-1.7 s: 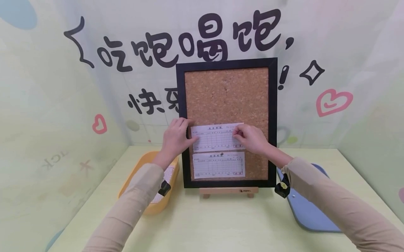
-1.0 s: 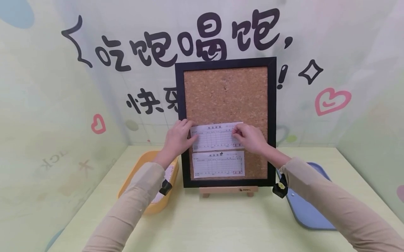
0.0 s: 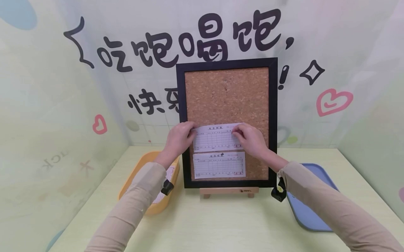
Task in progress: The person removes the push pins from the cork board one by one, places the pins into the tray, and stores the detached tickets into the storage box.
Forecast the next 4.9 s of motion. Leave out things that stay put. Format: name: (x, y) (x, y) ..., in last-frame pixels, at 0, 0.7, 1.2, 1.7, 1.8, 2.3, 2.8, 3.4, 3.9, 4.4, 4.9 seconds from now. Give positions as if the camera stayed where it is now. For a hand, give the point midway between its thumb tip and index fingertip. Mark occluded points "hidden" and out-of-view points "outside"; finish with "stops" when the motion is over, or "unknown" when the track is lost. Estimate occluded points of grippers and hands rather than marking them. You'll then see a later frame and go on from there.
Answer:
white paper ticket: (218, 137) (217, 136) (205, 145) (184, 161) (179, 163) (160, 168) (146, 173) (149, 179) (156, 182) (158, 183) (159, 183)
small metal push pin: hidden (243, 137) (254, 153) (268, 162) (271, 166) (281, 170) (286, 176) (290, 183) (291, 186) (294, 192) (293, 196)
left hand: (190, 128) (188, 129) (174, 141) (152, 159) (148, 162) (129, 169) (118, 179) (121, 185) (132, 188) (138, 192) (140, 191)
right hand: (227, 133) (238, 138) (250, 154) (264, 164) (266, 166) (276, 170) (280, 176) (283, 183) (285, 186) (289, 192) (288, 195)

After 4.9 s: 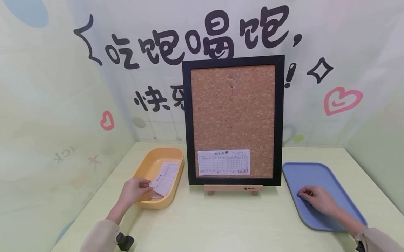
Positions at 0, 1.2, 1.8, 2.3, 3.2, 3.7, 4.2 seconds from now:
left hand: (146, 186) (156, 176) (179, 167) (186, 161) (191, 157) stops
right hand: (292, 194) (295, 186) (280, 171) (261, 164) (229, 155) (224, 154) (222, 152)

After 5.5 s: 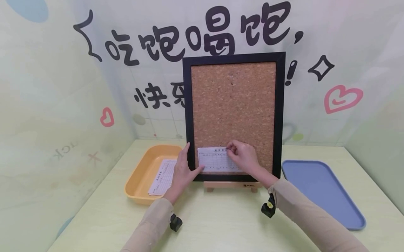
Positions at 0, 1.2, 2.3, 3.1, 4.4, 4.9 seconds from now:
right hand: (222, 149) (221, 149) (221, 150) (221, 150) (229, 155) (231, 157)

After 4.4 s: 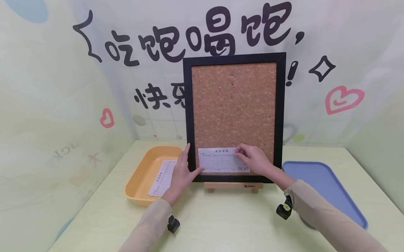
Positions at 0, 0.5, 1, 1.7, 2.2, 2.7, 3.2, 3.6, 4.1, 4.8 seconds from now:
white paper ticket: (224, 160) (224, 160) (225, 160) (224, 160) (224, 161) (223, 161) (224, 161) (223, 161) (214, 158) (184, 161)
left hand: (192, 156) (189, 152) (193, 150) (198, 150) (200, 154) (199, 155) (197, 158) (197, 157) (184, 155) (155, 160)
right hand: (229, 155) (232, 158) (232, 158) (232, 158) (231, 158) (230, 157) (230, 157) (233, 160) (246, 162) (268, 175)

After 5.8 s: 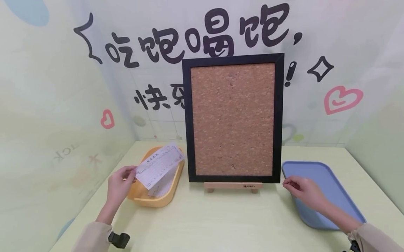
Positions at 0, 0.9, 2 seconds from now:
white paper ticket: (159, 166) (155, 168) (163, 177)
small metal push pin: (283, 184) (292, 188) (297, 195)
left hand: (131, 170) (132, 175) (146, 184)
right hand: (278, 185) (285, 189) (291, 196)

